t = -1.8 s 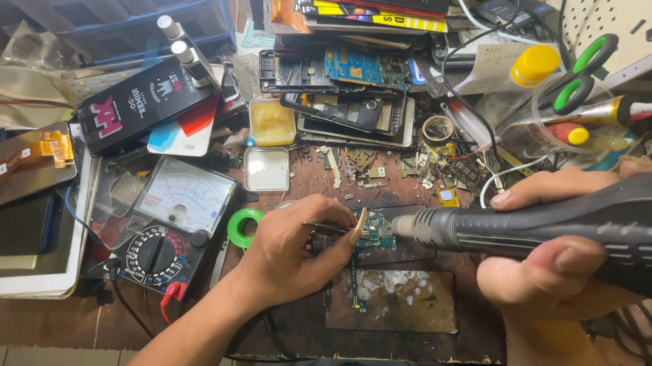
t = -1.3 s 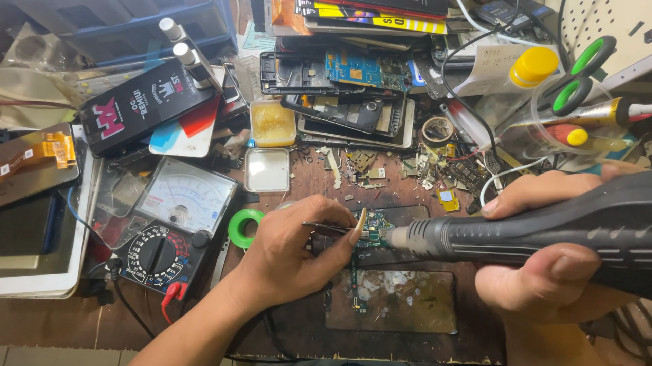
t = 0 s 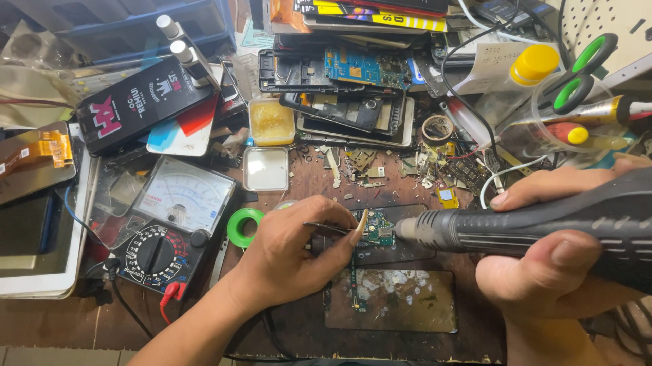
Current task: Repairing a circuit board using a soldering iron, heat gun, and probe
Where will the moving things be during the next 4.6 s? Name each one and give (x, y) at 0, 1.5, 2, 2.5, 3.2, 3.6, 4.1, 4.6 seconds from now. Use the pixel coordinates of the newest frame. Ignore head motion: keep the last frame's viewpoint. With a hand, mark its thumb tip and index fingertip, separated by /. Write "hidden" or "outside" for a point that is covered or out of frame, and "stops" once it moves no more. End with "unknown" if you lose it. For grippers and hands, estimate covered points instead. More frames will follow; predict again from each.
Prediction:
black heat gun: (535, 226) (535, 226) (531, 233) (528, 233) (524, 238) (524, 239) (530, 231) (521, 227)
right hand: (572, 222)/(510, 218) (598, 241)/(547, 221) (597, 249)/(512, 218) (587, 231)/(504, 211) (563, 265)/(526, 236) (558, 252)/(511, 234) (583, 241)/(512, 224) (581, 252)/(516, 219)

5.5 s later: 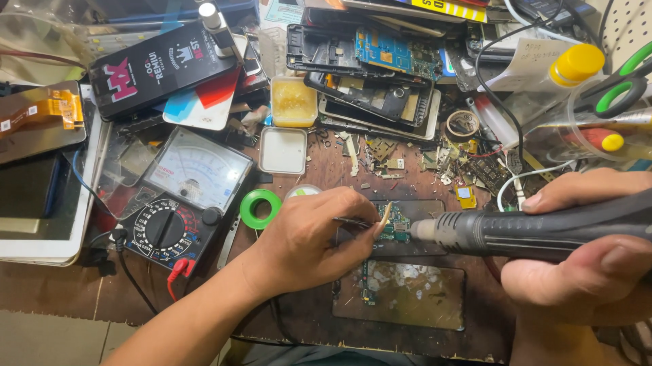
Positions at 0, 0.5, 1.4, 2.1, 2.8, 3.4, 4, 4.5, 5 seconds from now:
right hand: (624, 244)/(575, 225) (637, 238)/(578, 238) (618, 256)/(580, 236) (640, 241)/(577, 233) (637, 259)/(611, 237) (646, 251)/(593, 231) (614, 246)/(647, 219) (643, 236)/(585, 239) (631, 237)/(543, 226)

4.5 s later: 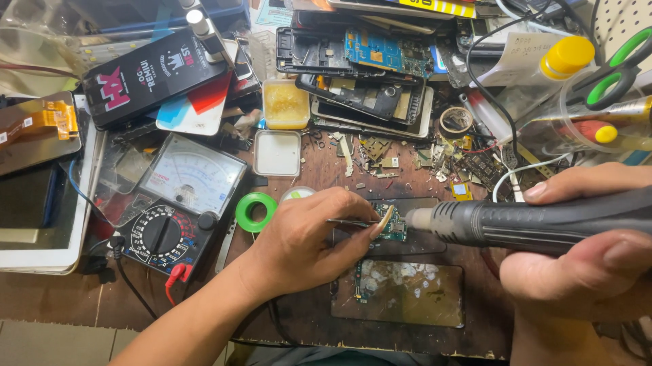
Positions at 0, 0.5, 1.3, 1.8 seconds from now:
right hand: (629, 228)/(576, 233) (617, 230)/(534, 220) (621, 213)/(556, 224) (613, 239)/(570, 221)

